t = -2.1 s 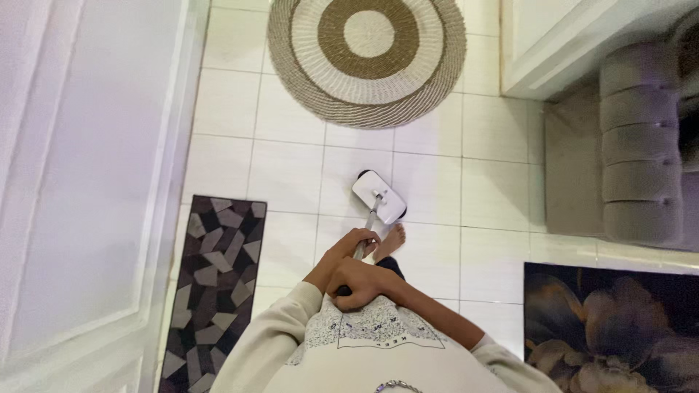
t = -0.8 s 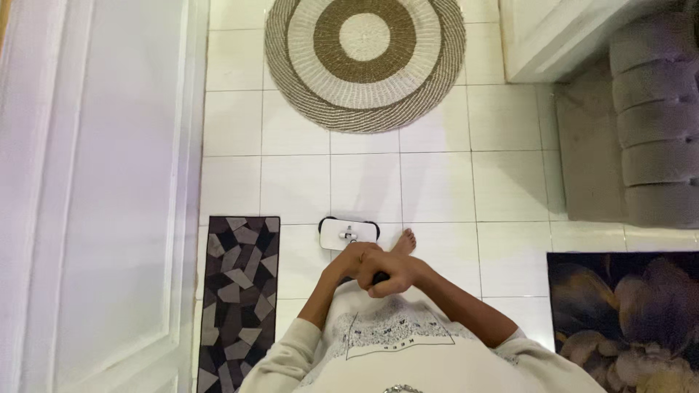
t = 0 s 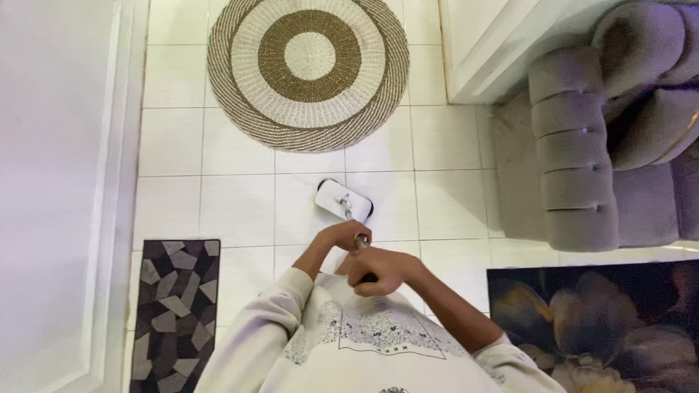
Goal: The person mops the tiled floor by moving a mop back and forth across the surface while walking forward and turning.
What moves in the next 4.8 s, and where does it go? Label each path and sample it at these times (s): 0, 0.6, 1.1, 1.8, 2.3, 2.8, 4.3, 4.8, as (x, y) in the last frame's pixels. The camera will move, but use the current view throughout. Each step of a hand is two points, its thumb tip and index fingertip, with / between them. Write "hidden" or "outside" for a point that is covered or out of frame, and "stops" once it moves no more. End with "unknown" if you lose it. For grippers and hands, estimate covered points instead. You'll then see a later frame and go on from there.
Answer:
white flat-head mop with metal handle: (344, 202) (343, 224) (299, 324) outside (421, 387) (420, 311) (345, 258) (370, 241)
left hand: (358, 248)/(367, 243) (375, 277)/(379, 269) (338, 348)/(338, 346) outside outside (420, 371)/(430, 371) (403, 284)/(399, 269) (412, 256)/(417, 251)
right hand: (365, 293)/(376, 283) (381, 344)/(392, 341) outside outside outside outside (463, 308)/(424, 307) (491, 273)/(458, 284)

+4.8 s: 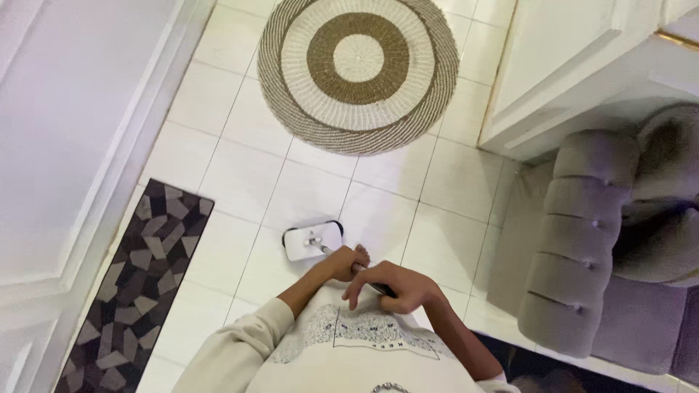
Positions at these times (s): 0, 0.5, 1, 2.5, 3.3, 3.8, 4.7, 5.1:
white flat-head mop with metal handle: (313, 240) (341, 190) (338, 137) (325, 106) (406, 125) (497, 110) (458, 126) (355, 153)
left hand: (357, 270)/(365, 268) (372, 237)/(379, 232) (365, 197)/(367, 194) (346, 169)/(352, 162) (428, 184)/(435, 181) (462, 186)/(466, 182) (454, 204)/(454, 199) (389, 208)/(387, 203)
right hand: (393, 303)/(358, 302) (394, 256)/(368, 250) (347, 195)/(334, 194) (326, 128)/(326, 132) (475, 138)/(469, 143) (492, 168)/(482, 162) (482, 189)/(472, 192) (396, 210)/(395, 212)

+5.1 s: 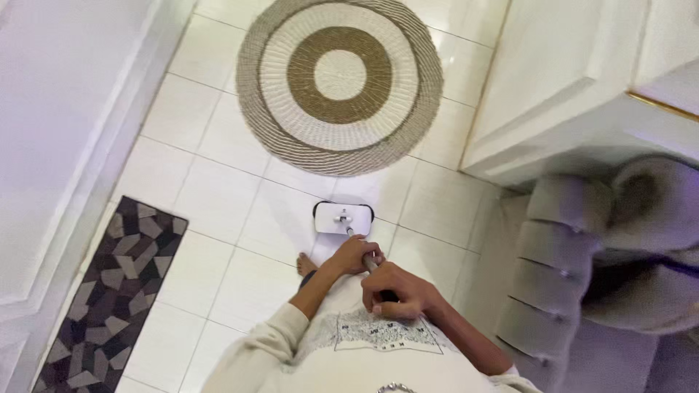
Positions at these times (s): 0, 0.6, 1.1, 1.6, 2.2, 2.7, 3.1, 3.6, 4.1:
white flat-head mop with metal handle: (343, 218) (188, 209) (149, 161) (109, 125) (103, 122) (104, 63) (105, 53) (143, 98) (239, 174)
left hand: (378, 262)/(377, 257) (281, 250)/(271, 241) (254, 210)/(243, 190) (208, 152)/(193, 153) (192, 154)/(182, 160) (171, 132)/(168, 119) (167, 128)/(168, 123) (195, 171)/(202, 167) (248, 223)/(244, 217)
right hand: (379, 311)/(378, 308) (254, 312)/(258, 308) (251, 220)/(248, 222) (189, 143)/(189, 147) (132, 131)/(136, 141) (123, 128)/(125, 127) (110, 114)/(112, 115) (138, 143)/(139, 144) (144, 192)/(147, 189)

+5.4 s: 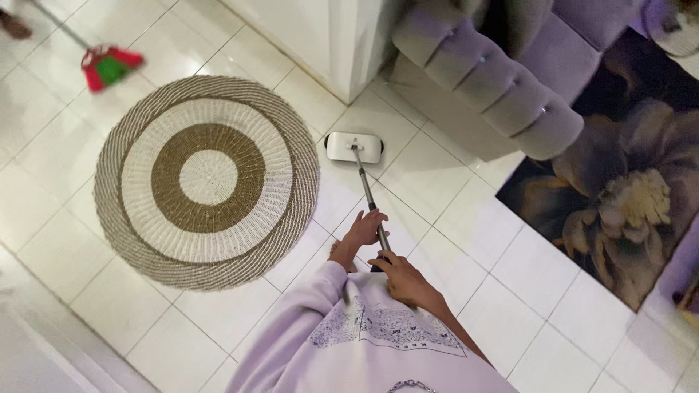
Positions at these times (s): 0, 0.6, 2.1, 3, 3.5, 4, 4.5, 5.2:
white flat-head mop with metal handle: (354, 148) (363, 107) (422, 153) (471, 122) (481, 113) (479, 152) (460, 174) (487, 163)
left hand: (390, 233)/(388, 218) (411, 190)/(413, 176) (508, 193)/(487, 194) (484, 196)/(456, 198) (513, 249)/(501, 263) (522, 294)/(513, 301) (508, 327)/(513, 335) (567, 225)/(579, 229)
right hand: (394, 285)/(371, 263) (442, 217)/(418, 211) (533, 201)/(518, 196) (539, 130)/(523, 120) (540, 118)/(525, 117) (544, 197)/(530, 194) (524, 248)/(514, 251) (571, 228)/(552, 228)

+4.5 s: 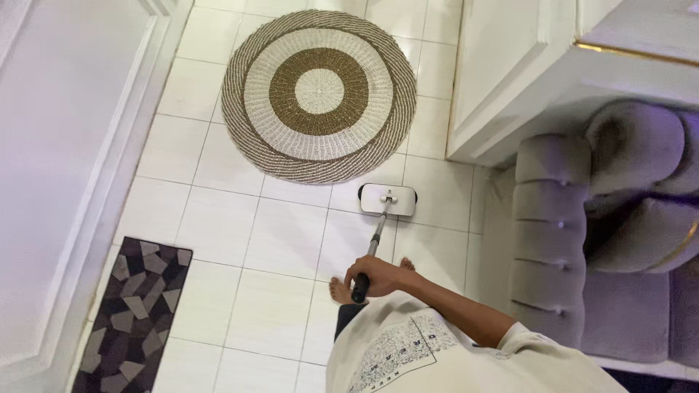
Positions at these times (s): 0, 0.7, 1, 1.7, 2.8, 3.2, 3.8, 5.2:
white flat-head mop with metal handle: (388, 200) (412, 219) (437, 234) (453, 300) (449, 302) (455, 257) (451, 252) (445, 308)
left hand: (287, 337)/(284, 351) (397, 317)/(404, 340) (453, 354)/(456, 384) outside outside outside/(450, 370) outside/(455, 364) outside
right hand: (356, 293)/(349, 287) (400, 330)/(389, 311) (435, 362)/(422, 345) outside outside (457, 382)/(439, 361) (451, 338)/(444, 336) (429, 359)/(429, 362)

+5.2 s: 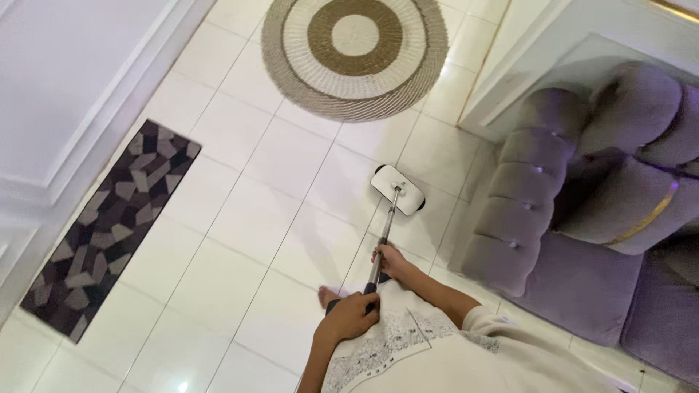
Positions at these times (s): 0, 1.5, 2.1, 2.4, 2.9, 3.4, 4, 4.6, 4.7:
white flat-head mop with metal handle: (398, 190) (337, 196) (315, 162) (322, 128) (307, 92) (312, 84) (288, 71) (287, 65) (292, 66)
left hand: (377, 314)/(376, 306) (323, 312)/(325, 315) (340, 286)/(333, 282) (329, 244)/(323, 238) (315, 206)/(315, 191) (253, 172)/(255, 169) (178, 115)/(186, 119) (164, 121)/(170, 122) (193, 112)/(197, 118)
right hand: (374, 248)/(373, 250) (317, 263)/(318, 269) (323, 233)/(320, 233) (319, 199)/(317, 201) (312, 160)/(312, 162) (313, 150)/(310, 155) (279, 138)/(277, 140) (274, 135)/(275, 140) (279, 139)/(281, 144)

